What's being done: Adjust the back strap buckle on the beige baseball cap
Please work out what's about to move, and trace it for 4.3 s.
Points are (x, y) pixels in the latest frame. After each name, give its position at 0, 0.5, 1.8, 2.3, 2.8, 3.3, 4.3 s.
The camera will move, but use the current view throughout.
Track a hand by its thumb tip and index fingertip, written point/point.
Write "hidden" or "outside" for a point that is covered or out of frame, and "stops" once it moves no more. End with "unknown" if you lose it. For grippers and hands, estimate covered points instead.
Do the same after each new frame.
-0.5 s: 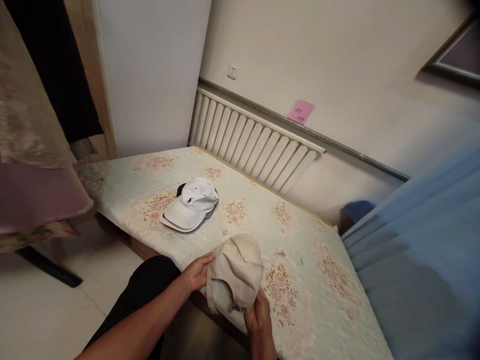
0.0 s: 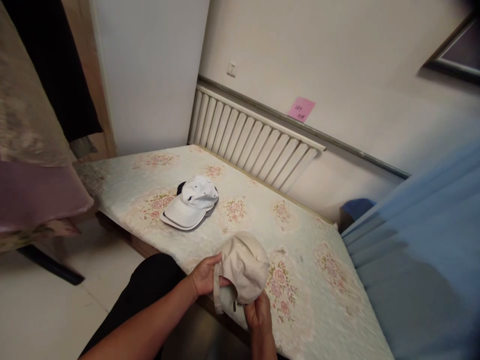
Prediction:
beige baseball cap: (243, 267) (245, 266) (257, 258) (262, 256) (250, 270) (249, 286) (254, 289)
left hand: (223, 255)/(235, 257) (218, 245)/(239, 253) (233, 247)/(240, 248) (242, 242)/(259, 253) (252, 262)/(256, 274) (249, 261)/(248, 260) (244, 273)/(246, 289)

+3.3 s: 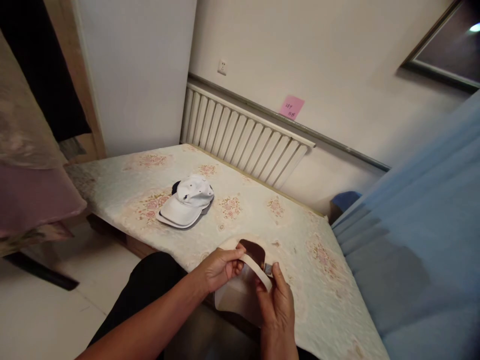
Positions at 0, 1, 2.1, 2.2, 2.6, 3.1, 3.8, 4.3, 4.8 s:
beige baseball cap: (245, 275) (251, 278) (256, 257) (255, 255) (240, 266) (235, 267) stops
left hand: (245, 252)/(244, 251) (240, 263)/(243, 279) (248, 262)/(247, 264) (244, 261)/(244, 263) (234, 269)/(231, 270) (232, 273)/(228, 278) (231, 276)/(229, 276) (231, 275)/(230, 275) (232, 270)/(230, 274)
right hand: (272, 260)/(269, 260) (277, 255)/(276, 257) (264, 228)/(263, 240) (261, 228)/(265, 243) (245, 247)/(247, 249) (239, 247)/(243, 253) stops

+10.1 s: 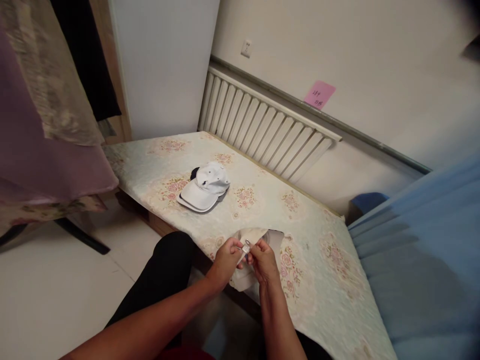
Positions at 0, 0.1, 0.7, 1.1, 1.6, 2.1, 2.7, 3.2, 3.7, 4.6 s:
left hand: (246, 251)/(243, 248) (246, 251)/(243, 249) (245, 249)/(242, 249) (245, 250)/(242, 249) (244, 250)/(241, 249) (243, 251)/(240, 250) (244, 251)/(239, 250) (239, 250)/(239, 247) (238, 245)/(240, 242) unknown
right hand: (249, 243)/(251, 246) (248, 244)/(252, 247) (248, 247)/(245, 243) (249, 250)/(244, 244) (250, 245)/(242, 244) (246, 248)/(243, 247) (245, 248)/(243, 248) (244, 243)/(243, 244) (236, 251)/(239, 239) (243, 258)/(245, 248)

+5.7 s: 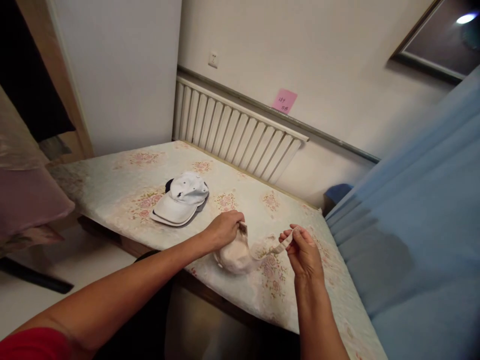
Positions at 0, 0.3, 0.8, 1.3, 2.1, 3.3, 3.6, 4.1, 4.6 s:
beige baseball cap: (239, 254) (235, 272) stops
left hand: (236, 226)/(243, 229) (234, 257)/(243, 261) (240, 271)/(241, 268) (241, 269)/(242, 268) (243, 269)/(241, 267) (244, 268)/(240, 267) (241, 271)/(241, 259) (241, 272)/(244, 268) (243, 274)/(251, 267)
right hand: (294, 229)/(292, 227) (269, 239)/(269, 242) (251, 263)/(249, 263) (251, 269)/(252, 272) stops

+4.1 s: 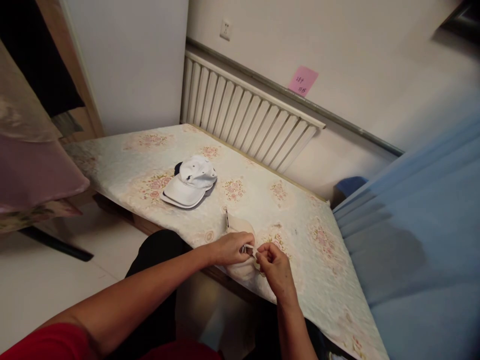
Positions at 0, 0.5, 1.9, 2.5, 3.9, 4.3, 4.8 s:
right hand: (257, 253)/(258, 253) (260, 252)/(261, 252) (255, 254)/(257, 253) (255, 254)/(258, 256) (264, 245)/(267, 247) (266, 249)/(265, 246) (275, 239)/(276, 238)

